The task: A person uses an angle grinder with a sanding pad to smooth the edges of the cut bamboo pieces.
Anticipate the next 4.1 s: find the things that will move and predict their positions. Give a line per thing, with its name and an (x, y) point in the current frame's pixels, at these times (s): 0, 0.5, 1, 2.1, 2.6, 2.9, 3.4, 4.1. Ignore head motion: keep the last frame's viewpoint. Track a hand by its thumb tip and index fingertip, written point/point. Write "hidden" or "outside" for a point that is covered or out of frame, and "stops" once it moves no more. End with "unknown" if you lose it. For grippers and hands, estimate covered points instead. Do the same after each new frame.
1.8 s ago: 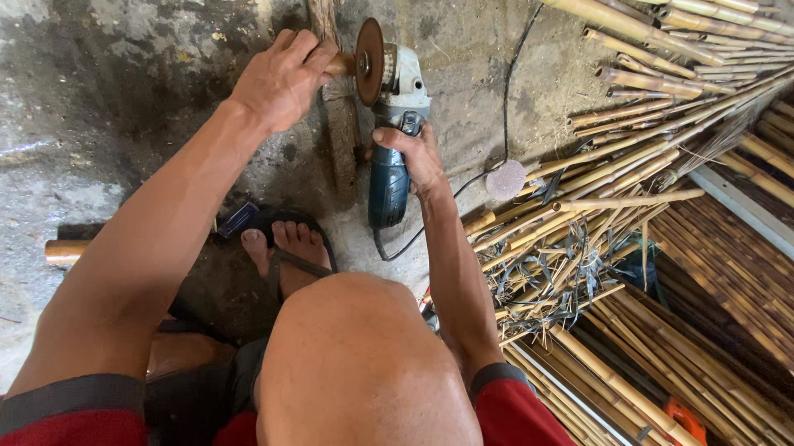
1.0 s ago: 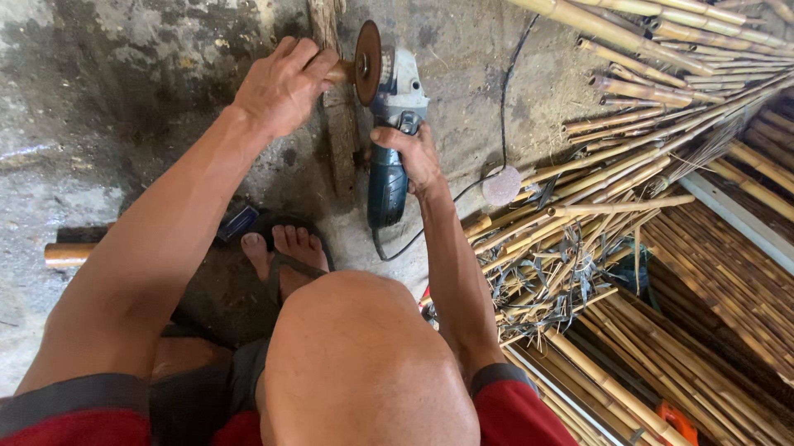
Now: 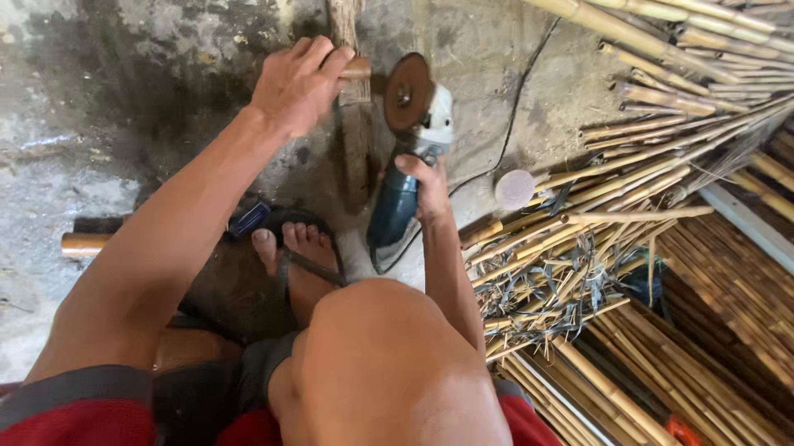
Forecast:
blue angle grinder with sanding disc: (411, 155) (454, 177) (444, 180) (413, 146) (408, 140) stops
short brown bamboo piece: (347, 68) (262, 196) stops
short yellow bamboo piece: hidden hidden outside (346, 82) stops
left hand: (339, 85)/(351, 51) outside outside (339, 97)/(342, 66) stops
right hand: (396, 163)/(396, 157) (445, 184)/(428, 177) (436, 186)/(421, 179) (394, 157)/(400, 142) (389, 147)/(395, 142) stops

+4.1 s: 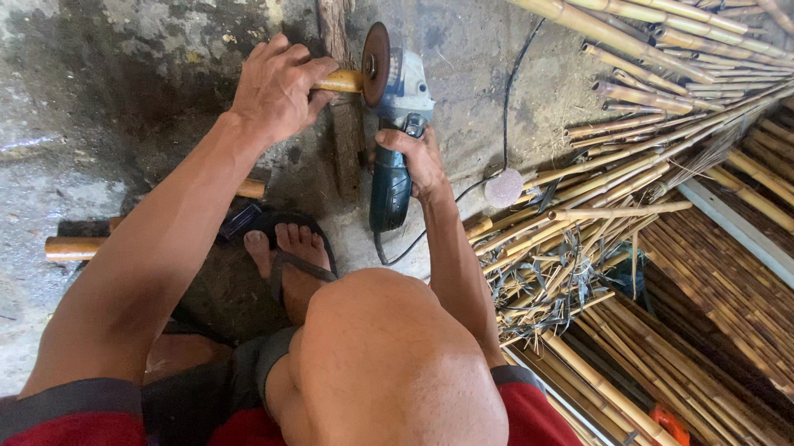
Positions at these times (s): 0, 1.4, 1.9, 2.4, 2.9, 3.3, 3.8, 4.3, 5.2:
blue angle grinder with sanding disc: (397, 130) (401, 144) (399, 136) (397, 135) (394, 134) (409, 145) (399, 147) (398, 139) (398, 131)
right hand: (377, 138)/(383, 136) (385, 154)/(406, 141) (382, 144)/(387, 141) (380, 142)/(390, 134) (377, 143)/(381, 138) (396, 152)/(396, 149) (383, 156)/(399, 142) (380, 147)/(388, 142) (381, 138)/(393, 131)

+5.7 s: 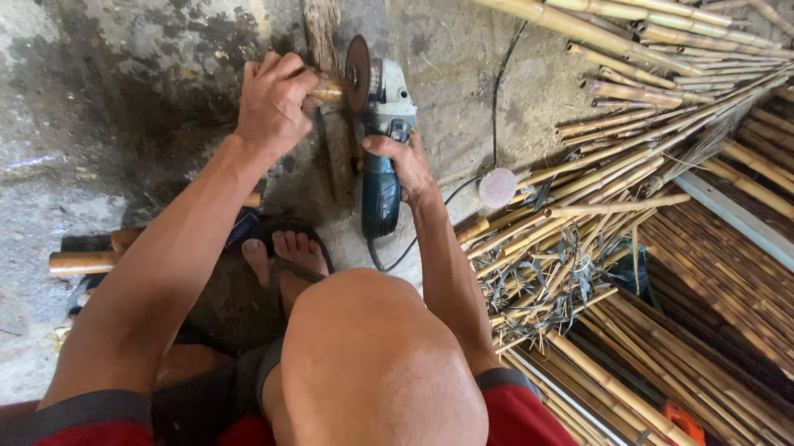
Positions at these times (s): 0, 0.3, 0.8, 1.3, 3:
blue angle grinder with sanding disc: (383, 139) (384, 135) (385, 138) (393, 138) (452, 158)
short yellow bamboo piece: (323, 89) (322, 84) (324, 87) (329, 84) (383, 102)
left hand: (315, 108)/(319, 78) (315, 99)/(322, 74) (310, 105)/(317, 80) (329, 89)/(325, 70) (271, 75)/(219, 35)
right hand: (367, 143)/(380, 135) (367, 143)/(375, 139) (367, 142)/(384, 129) (379, 148)/(385, 126) (478, 159)/(435, 147)

